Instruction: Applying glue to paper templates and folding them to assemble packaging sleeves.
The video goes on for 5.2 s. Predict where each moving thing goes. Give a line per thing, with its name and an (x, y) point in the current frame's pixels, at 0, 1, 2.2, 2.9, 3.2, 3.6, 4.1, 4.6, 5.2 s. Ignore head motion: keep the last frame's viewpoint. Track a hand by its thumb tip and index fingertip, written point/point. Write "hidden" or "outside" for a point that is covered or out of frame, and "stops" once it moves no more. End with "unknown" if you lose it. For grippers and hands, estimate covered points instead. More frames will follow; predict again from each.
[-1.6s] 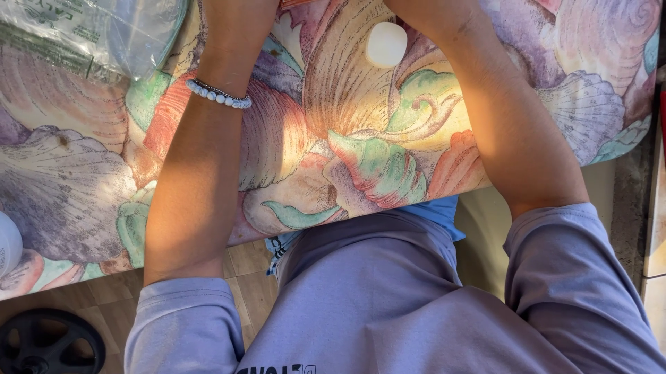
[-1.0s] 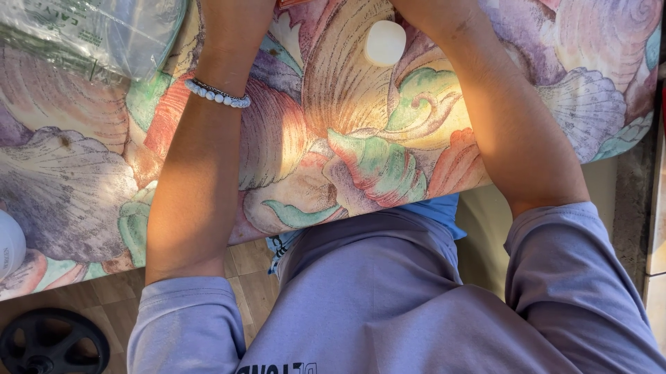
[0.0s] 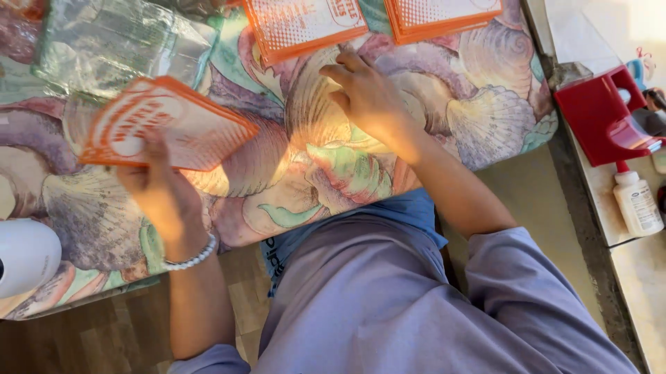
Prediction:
orange and white Waffle Haus paper template: (166, 127) (315, 132) (349, 125) (381, 110) (378, 109) (420, 103) (382, 114) (410, 99) (464, 80)
orange and white Waffle Haus paper template: hidden hidden (293, 127) (297, 136) (292, 130) (287, 132) (262, 135) (254, 136) (254, 136)
orange and white Waffle Haus paper template: hidden hidden hidden (348, 124) (345, 124) (351, 120) (328, 127) (331, 115) (323, 116)
orange and white Waffle Haus paper template: hidden hidden hidden hidden hidden (387, 116) (347, 127) (378, 112) (391, 103)
orange and white Waffle Haus paper template: hidden hidden hidden hidden hidden hidden hidden (395, 104) (433, 95)
left hand: (149, 131)/(140, 121) (302, 145)/(288, 131) (311, 133)/(293, 124) (314, 174)/(314, 129) (322, 172)/(329, 132) (328, 175)/(338, 136) (319, 183)/(337, 153) (352, 196)/(368, 152) (364, 188)/(390, 146)
right hand: (332, 95)/(323, 70) (328, 138)/(333, 122) (363, 127)/(370, 126) (395, 108)/(393, 95) (392, 109)/(394, 94) (434, 103)/(437, 100) (394, 106)/(397, 106) (423, 92)/(442, 108) (475, 77)/(485, 91)

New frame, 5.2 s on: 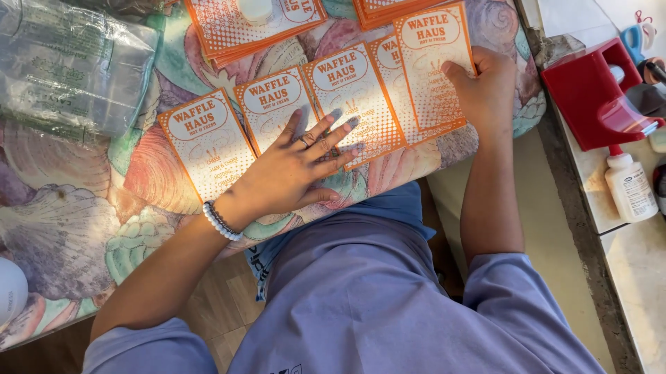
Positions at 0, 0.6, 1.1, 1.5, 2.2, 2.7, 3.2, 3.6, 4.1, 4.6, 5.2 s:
white glue bottle with red nozzle: (631, 188) (631, 188) (631, 188) (631, 188) (631, 188) (631, 188) (638, 188) outside (571, 180) (460, 164) (457, 163)
orange and white Waffle Haus paper template: (438, 68) (488, 59) (444, 96) (441, 101) (442, 112) (441, 101) stops
orange and white Waffle Haus paper template: (403, 88) (418, 80) (407, 56) stops
left hand: (334, 197)/(356, 152) (392, 189)/(416, 148) (401, 187)/(422, 137) (414, 186)/(422, 137) (391, 171)/(401, 143) (391, 167)/(402, 139) (389, 160)/(402, 141) (392, 162)/(401, 143) (396, 172)/(401, 150) (393, 180)/(399, 168) (395, 181)/(403, 170)
right hand: (450, 64)/(460, 79) (495, 57)/(505, 25) (470, 89)/(504, 58) (482, 116)/(496, 118) (471, 147)/(460, 114) (588, 170)/(602, 151) (620, 208)/(646, 187) outside (586, 182)/(577, 180) (437, 160)/(458, 149) (434, 165)/(452, 159)

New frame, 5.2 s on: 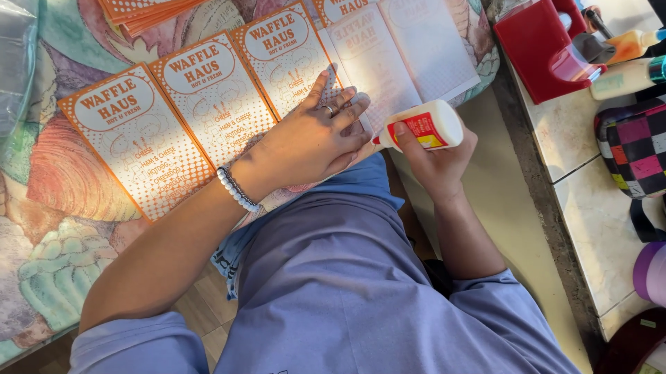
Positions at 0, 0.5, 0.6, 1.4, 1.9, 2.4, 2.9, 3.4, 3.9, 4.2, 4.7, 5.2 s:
white glue bottle with red nozzle: (423, 128) (423, 127) (448, 115) (433, 120) (449, 121) (469, 102) (495, 102) (519, 104) (506, 120) (501, 122) (420, 141) (413, 129)
orange and white Waffle Haus paper template: (401, 54) (401, 54) (401, 54) (401, 54) (401, 54) (401, 54) (401, 54) (405, 60) (367, 51) (349, 74) (352, 62) (348, 60)
left hand: (360, 154)/(367, 142) (360, 149)/(362, 140) (360, 148)/(360, 139) (360, 148)/(358, 137) (361, 148)/(360, 138) (362, 144)/(357, 138) (361, 142)/(374, 133) (353, 125)/(366, 107) (346, 117)/(366, 91) (358, 131)/(373, 118) (356, 125)/(363, 116) (346, 140)/(359, 116)
right hand: (398, 133)/(416, 124) (406, 121)/(421, 125) (429, 108)/(443, 119) (423, 110)/(430, 117) (439, 115)/(477, 127) (459, 92)/(477, 99) (481, 88)/(499, 91) (506, 93)/(539, 97) (487, 109)/(508, 109) (479, 112)/(495, 106) (393, 138)/(410, 129) (390, 132)/(404, 123)

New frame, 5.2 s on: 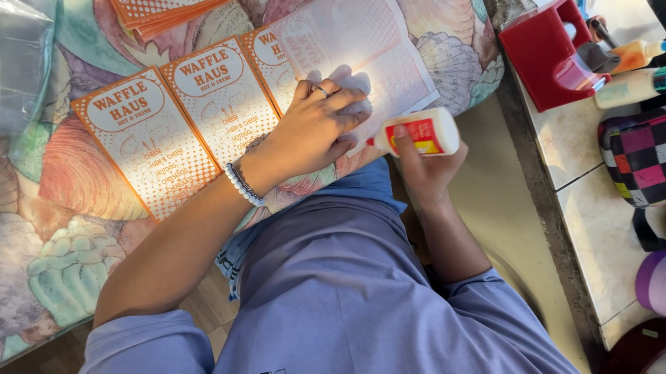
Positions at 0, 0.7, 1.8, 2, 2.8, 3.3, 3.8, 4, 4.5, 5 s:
white glue bottle with red nozzle: (418, 134) (442, 116) (479, 83) (465, 95) (602, 104) (625, 158) (598, 161) stops
orange and white Waffle Haus paper template: (356, 64) (356, 64) (356, 64) (356, 64) (361, 64) (357, 78) (358, 76) (356, 76) (354, 78) (364, 83)
left hand: (352, 144)/(365, 121) (349, 144)/(364, 119) (348, 147)/(364, 115) (349, 144)/(365, 117) (352, 112)/(365, 86) (339, 88)/(320, 15) (346, 67)/(327, 2) (339, 73)/(327, 8) (337, 76)/(324, 14) (338, 47)/outside
right hand: (395, 137)/(409, 128) (429, 106)/(436, 109) (475, 82)/(504, 87) (454, 90)/(477, 90) (555, 106)/(592, 80) (595, 134)/(625, 153) (599, 137)/(642, 156) (623, 143)/(652, 150) (526, 112)/(522, 104) (440, 35)/(452, 7)

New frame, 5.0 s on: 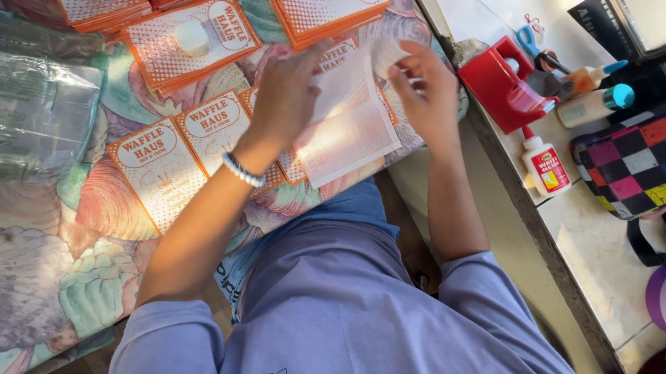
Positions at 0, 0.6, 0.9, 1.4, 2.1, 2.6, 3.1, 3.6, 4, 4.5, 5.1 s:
orange and white Waffle Haus paper template: (341, 114) (353, 134) (358, 136) (369, 139) (355, 152) (403, 167) (368, 170) (349, 165) (358, 157) (368, 170) (370, 162)
left hand: (313, 87)/(330, 43) (368, 174)/(366, 141) (352, 132)/(351, 103) (360, 141)/(351, 138) (319, 143)/(317, 140) (309, 147)/(311, 149) (344, 160)/(342, 156) (340, 161)/(342, 161) (314, 154)/(313, 151) (318, 150)/(314, 151) (299, 152)/(298, 150)
right hand: (393, 71)/(400, 49) (438, 128)/(446, 108) (434, 127)/(442, 109) (405, 134)/(476, 86) (390, 128)/(489, 82) (448, 132)/(512, 112) (383, 153)/(409, 126) (353, 160)/(360, 155) (389, 161)/(435, 94) (416, 163)/(437, 128) (435, 140)/(487, 98)

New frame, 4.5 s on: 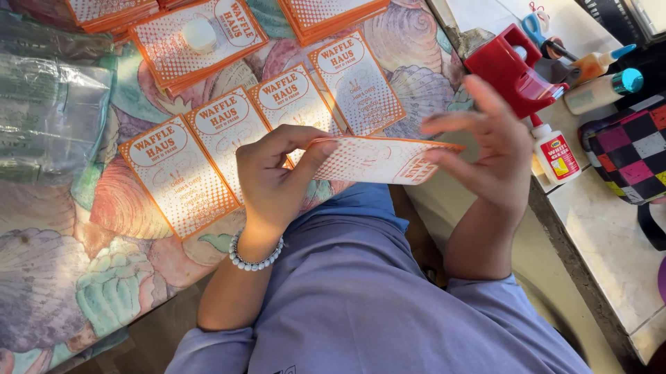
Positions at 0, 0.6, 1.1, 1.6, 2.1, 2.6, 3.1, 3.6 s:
orange and white Waffle Haus paper template: (380, 159) (382, 151) (382, 151) (387, 161) (395, 158) (395, 158) (411, 154) (436, 83)
left hand: (331, 139)/(327, 141) (312, 142)/(311, 140) (310, 140)/(308, 141) (354, 186)/(342, 176) (376, 216)/(363, 164) (371, 217)/(362, 166) (405, 219)/(386, 167) (368, 136)/(367, 112)
right hand: (427, 150)/(448, 115) (445, 127)/(497, 83) (444, 128)/(477, 104) (407, 123)/(402, 121) (371, 174)/(361, 143) (432, 134)/(432, 108) (404, 187)/(413, 162) (464, 104)/(469, 75)

